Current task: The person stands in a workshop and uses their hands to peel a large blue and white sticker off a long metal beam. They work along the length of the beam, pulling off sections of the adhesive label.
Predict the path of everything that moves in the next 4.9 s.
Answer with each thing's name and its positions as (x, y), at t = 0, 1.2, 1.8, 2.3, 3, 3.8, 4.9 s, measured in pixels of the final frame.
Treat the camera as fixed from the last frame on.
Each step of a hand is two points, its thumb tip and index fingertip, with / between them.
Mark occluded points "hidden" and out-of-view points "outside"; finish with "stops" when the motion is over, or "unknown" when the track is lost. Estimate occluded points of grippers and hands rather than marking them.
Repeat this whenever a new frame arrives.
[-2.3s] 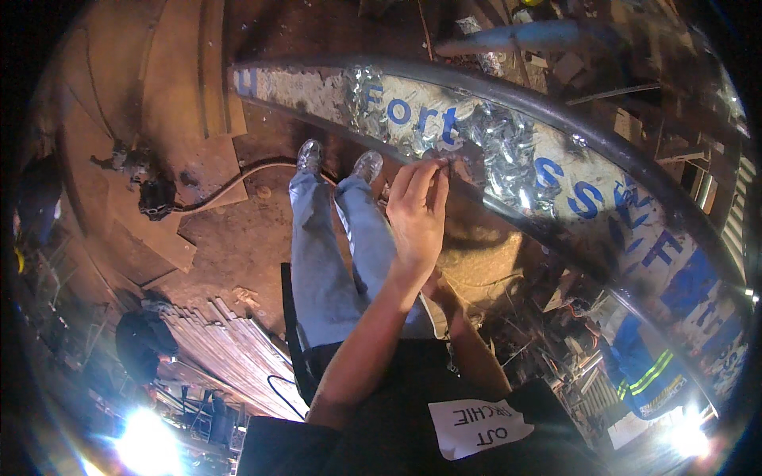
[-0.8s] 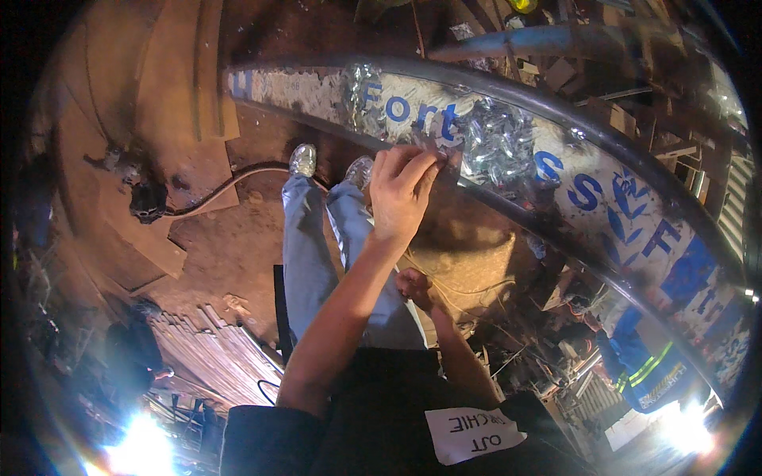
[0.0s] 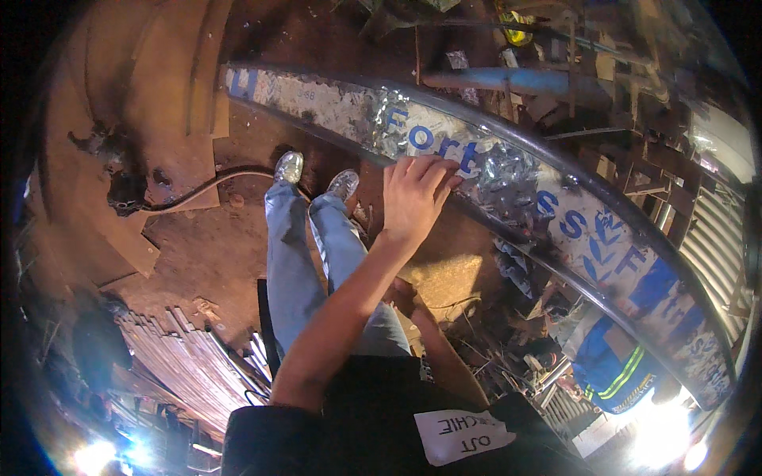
left hand: (453, 180)/(453, 167) (440, 183)/(447, 172) (441, 172)/(452, 158) (440, 171)/(450, 165) (450, 176)/(459, 164) (459, 171)/(462, 160) (469, 175)/(468, 164)
right hand: (382, 289)/(382, 293) (373, 293)/(372, 289) (372, 298)/(371, 295) (365, 296)/(363, 295) stops

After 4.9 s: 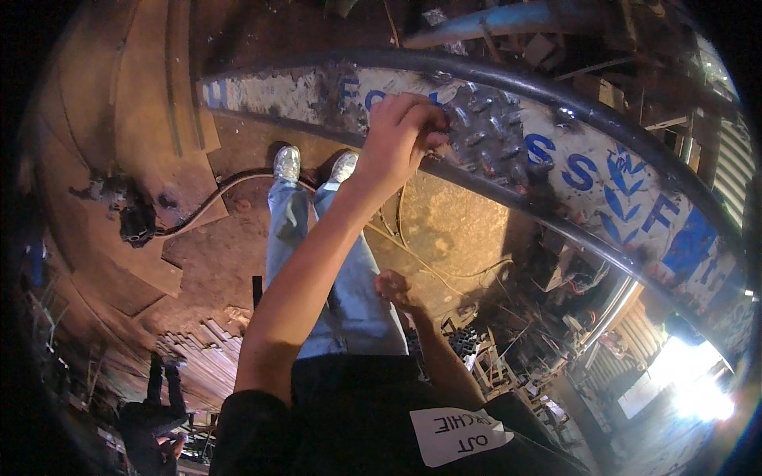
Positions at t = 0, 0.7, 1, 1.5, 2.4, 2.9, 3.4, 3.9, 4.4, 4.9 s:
blue and white sticker film piece: (445, 136) (441, 134) (450, 128) (432, 121) (431, 121) (433, 124) (426, 119) (426, 118) (417, 113) (427, 126)
left hand: (445, 133)/(440, 121) (432, 122)/(430, 114) (429, 134)/(434, 121) (423, 116)/(420, 108) (415, 119)/(415, 108) (430, 118)/(424, 110) (414, 120)/(412, 100) (415, 121)/(418, 110) (419, 117)/(416, 95) (425, 119)/(420, 111)

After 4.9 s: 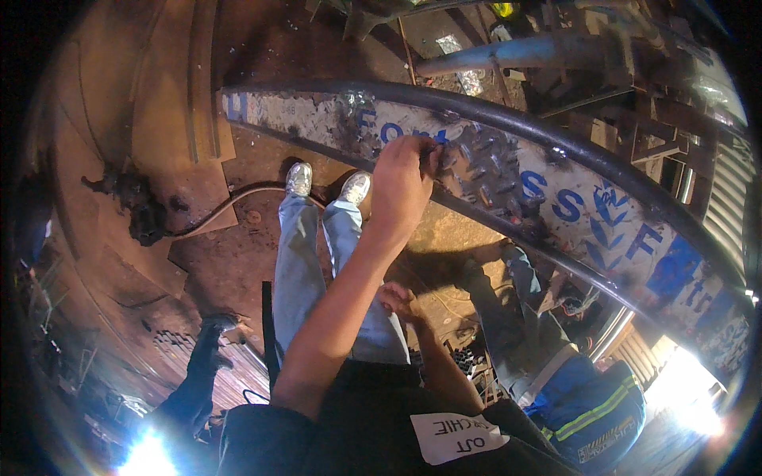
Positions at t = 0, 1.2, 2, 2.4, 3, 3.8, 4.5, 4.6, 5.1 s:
blue and white sticker film piece: (435, 158) (438, 150) (443, 147) (449, 141) (449, 142) (454, 140) stops
left hand: (433, 151)/(429, 144) (431, 146)/(430, 134) (427, 149)/(440, 136) (440, 144)/(448, 125) (438, 148)/(449, 135) (444, 149)/(453, 137) (449, 144)/(452, 128) (449, 138)/(455, 125) (455, 137)/(453, 122)
right hand: (379, 295)/(380, 295) (380, 295)/(377, 295) (375, 297)/(373, 295) (371, 297)/(372, 295) (369, 297)/(369, 296) (366, 300)/(365, 298) stops

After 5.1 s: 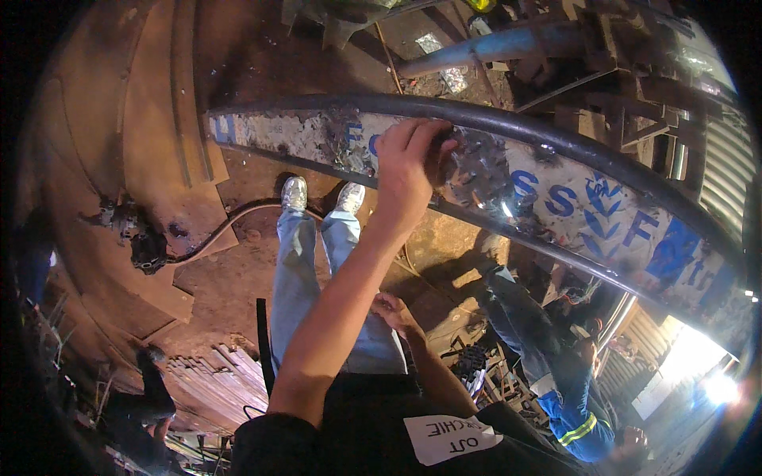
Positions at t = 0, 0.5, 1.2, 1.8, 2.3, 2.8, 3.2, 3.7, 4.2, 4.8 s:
blue and white sticker film piece: (445, 143) (446, 138) (445, 137) (440, 138) (447, 137) (447, 140) (451, 140) (425, 137) (432, 144) (423, 150)
left hand: (442, 142)/(439, 128) (438, 133)/(438, 125) (441, 138)/(443, 127) (438, 138)/(435, 122) (439, 124)/(437, 120) (446, 137)/(441, 126) (443, 133)/(441, 128) (422, 141)/(418, 126) (431, 144)/(427, 136) (427, 150)/(419, 130)
right hand: (370, 305)/(369, 303) (372, 305)/(372, 302) (372, 304)/(370, 302) (370, 305)/(369, 303) (372, 305)/(371, 302) (373, 303)/(373, 301) (372, 304)/(371, 301) (370, 304)/(371, 301) (368, 302)/(368, 300) (352, 252)/(353, 253)

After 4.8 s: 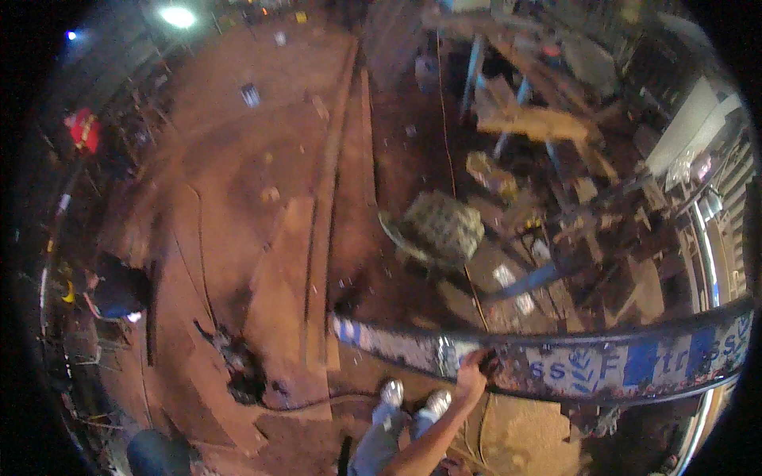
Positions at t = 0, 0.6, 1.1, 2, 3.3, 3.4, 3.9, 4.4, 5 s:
left hand: (492, 360)/(487, 349) (477, 355)/(481, 343) (483, 354)/(482, 349) (489, 352)/(489, 345) (488, 354)/(488, 351) (486, 354)/(486, 351) (492, 358)/(488, 350) (483, 355)/(481, 350) (484, 352)/(484, 350)
right hand: (436, 433)/(436, 434) (438, 417)/(437, 421) (442, 461)/(440, 467) (438, 468)/(436, 468) (479, 433)/(477, 429) (481, 433)/(478, 430) (469, 446)/(464, 440) (471, 452)/(466, 445) (464, 451)/(460, 445)

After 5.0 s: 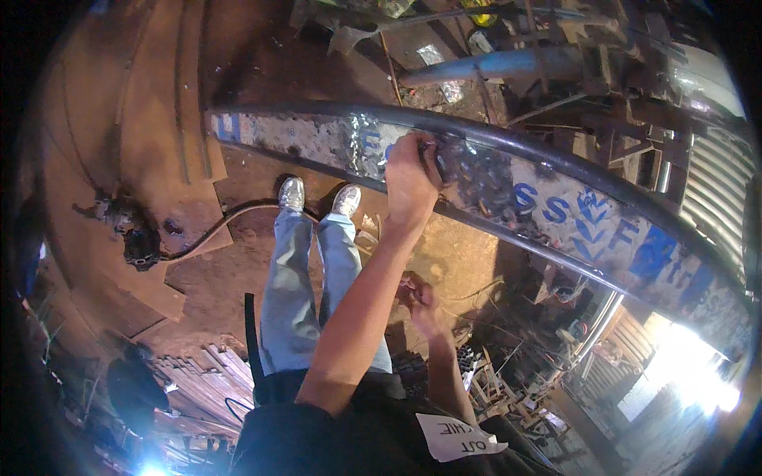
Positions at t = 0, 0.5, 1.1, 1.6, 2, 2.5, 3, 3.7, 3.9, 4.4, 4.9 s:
blue and white sticker film piece: (432, 155) (430, 149) (409, 172) (434, 167) (383, 165) (408, 237) hidden hidden hidden hidden hidden
left hand: (427, 147)/(428, 144) (439, 147)/(428, 132) (400, 157)/(395, 151) (427, 168)/(428, 158) (384, 170)/(378, 166) (406, 239)/(403, 227) (403, 190)/(402, 169) (406, 169)/(405, 160) (405, 171)/(406, 163) (400, 178)/(406, 162) (406, 165)/(402, 158)
right hand: (397, 291)/(391, 283) (393, 292)/(386, 282) (396, 288)/(389, 280) (392, 290)/(385, 279) (386, 286)/(381, 283) (418, 247)/(400, 240) (409, 231)/(424, 217) (388, 263)/(394, 246) (389, 263)/(392, 249) (385, 268)/(386, 256) (397, 271)/(389, 256)

